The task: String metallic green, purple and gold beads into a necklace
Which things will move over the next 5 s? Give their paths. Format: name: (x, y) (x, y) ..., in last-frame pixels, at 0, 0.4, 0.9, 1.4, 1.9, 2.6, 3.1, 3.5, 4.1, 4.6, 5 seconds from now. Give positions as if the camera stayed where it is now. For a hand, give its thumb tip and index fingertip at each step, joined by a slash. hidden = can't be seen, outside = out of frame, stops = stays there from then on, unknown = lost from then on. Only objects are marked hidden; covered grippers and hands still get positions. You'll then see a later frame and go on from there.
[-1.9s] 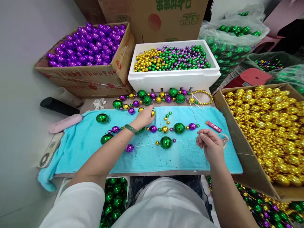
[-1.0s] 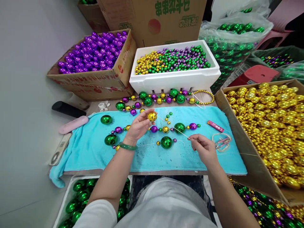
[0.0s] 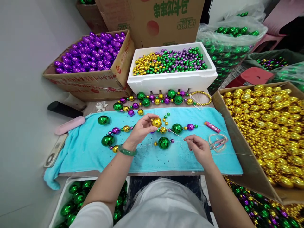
large gold bead: (157, 122) (162, 121) (165, 122) (171, 126) (174, 130) (190, 129) (191, 128) (188, 131) (184, 133) (180, 135) (184, 132)
small green bead: (165, 117) (165, 117) hidden hidden hidden hidden hidden (165, 110) (160, 113) (176, 130) hidden
long thin beading needle: (177, 135) (178, 135) (179, 133) (180, 135) (181, 135) (184, 120) (185, 118) (182, 125) (177, 127) (171, 126) (178, 125)
left hand: (158, 128)/(157, 118) (163, 128)/(162, 117) (166, 129)/(166, 117) (176, 134)/(173, 121) (180, 139)/(179, 124) (166, 114)/(166, 112) (167, 116)/(167, 115) (165, 110)/(168, 109) (160, 114)/(162, 109) (162, 118)/(163, 108) (134, 113)/(132, 111)
right hand: (186, 140)/(185, 142) (187, 139)/(186, 141) (188, 139)/(187, 140) (186, 138)/(184, 139) (184, 139)/(183, 138) (194, 134)/(193, 135) (195, 133)/(194, 134) (192, 135)/(191, 136) (189, 137)/(188, 138) (185, 138)/(185, 140) (187, 136)/(188, 138)

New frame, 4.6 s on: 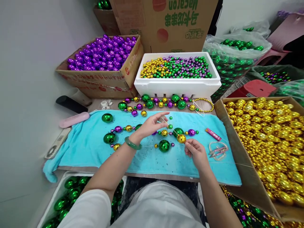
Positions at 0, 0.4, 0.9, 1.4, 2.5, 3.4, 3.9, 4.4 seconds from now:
large gold bead: (181, 139) (186, 137) (179, 138) (180, 139) (180, 140) (180, 147) (180, 150) (180, 150)
large purple bead: (134, 113) (135, 112) (148, 116) (149, 118) (159, 123) (179, 150) (184, 145) (189, 155)
small green bead: (177, 134) hidden hidden hidden hidden hidden hidden (187, 152)
long thin beading needle: (173, 130) (180, 129) (173, 132) (173, 134) (174, 135) (189, 135) (185, 121) (183, 114)
left hand: (165, 121)/(167, 111) (138, 114)/(135, 111) (150, 120)/(150, 110) (152, 124)/(151, 114) (161, 127)/(158, 119) (187, 123)/(189, 129) (181, 114)/(183, 114) (174, 125)/(173, 124)
right hand: (185, 142)/(186, 144) (188, 141)/(189, 142) (184, 142)/(184, 143) (185, 143)/(185, 145) (185, 144)/(186, 145) (190, 142)/(189, 139) (193, 141)/(192, 141) (198, 142)/(195, 142)

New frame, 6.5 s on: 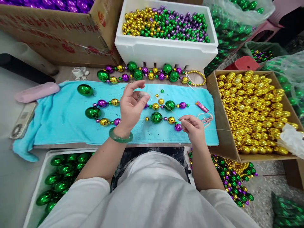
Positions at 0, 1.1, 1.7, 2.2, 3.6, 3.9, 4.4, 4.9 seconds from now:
large purple bead: (178, 127) (188, 122) (183, 120) (180, 121) stops
small gold bead: hidden hidden hidden (221, 107) (208, 112) (207, 112) stops
long thin beading needle: (168, 108) (222, 98) (225, 97) (228, 94) (212, 97) (211, 94) (209, 95) (207, 100)
left hand: (150, 97)/(145, 84) (123, 123)/(125, 123) (117, 121)/(119, 121) (118, 121)/(120, 122) (119, 124)/(120, 121) (121, 126)/(124, 119) (139, 118)/(140, 116) (158, 119)/(157, 115)
right hand: (182, 120)/(180, 121) (221, 112)/(222, 112) (219, 112)/(220, 112) (218, 112)/(218, 113) (206, 115)/(206, 115) stops

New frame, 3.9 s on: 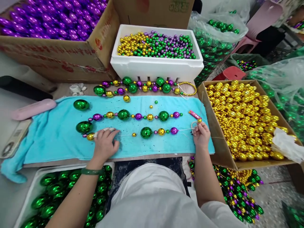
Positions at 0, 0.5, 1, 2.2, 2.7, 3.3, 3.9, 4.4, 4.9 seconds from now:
left hand: (115, 138)/(119, 131) (133, 129)/(135, 127) (152, 130)/(151, 126) (162, 133)/(158, 124) (159, 131)/(154, 122) (154, 130)/(147, 122) (136, 127)/(131, 121) (126, 122)/(120, 120) (125, 124)/(116, 119)

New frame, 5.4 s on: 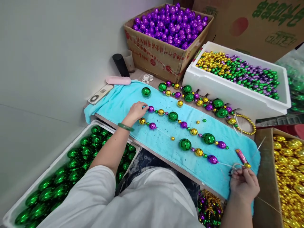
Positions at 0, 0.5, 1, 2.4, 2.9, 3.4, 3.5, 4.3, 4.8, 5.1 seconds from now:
left hand: (148, 107)/(147, 105) (147, 110)/(149, 109) (157, 101)/(157, 103) (209, 124)/(206, 126) (216, 150)/(217, 146) (210, 160)/(207, 161) (207, 158)/(204, 159) (154, 108)/(150, 103) (157, 108)/(154, 107) (152, 107)/(153, 108)
right hand: (242, 170)/(246, 171) (242, 169)/(245, 170) (242, 170)/(244, 169) (245, 172)/(241, 173) (253, 176)/(250, 176) outside outside (239, 175)/(238, 175) (187, 125)/(185, 123) (155, 106)/(154, 105)

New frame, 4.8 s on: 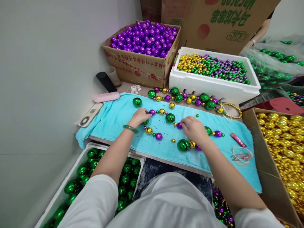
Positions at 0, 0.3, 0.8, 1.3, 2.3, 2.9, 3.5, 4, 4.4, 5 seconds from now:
left hand: (151, 115)/(148, 115) (147, 115)/(147, 116) (144, 113)/(143, 115) (141, 112)/(140, 112) (140, 112)/(139, 113) (143, 112)/(141, 112) (139, 111)/(139, 110) (160, 133)/(163, 126) (143, 116)/(144, 117) (135, 115)/(135, 112)
right hand: (183, 123)/(181, 123) (149, 114)/(148, 113) (154, 113)/(154, 111) (170, 109)/(172, 108) (166, 114)/(165, 108) (142, 116)/(141, 115) (164, 129)/(161, 128) (160, 131)/(159, 129) (161, 135)/(160, 133) (171, 130)/(169, 130)

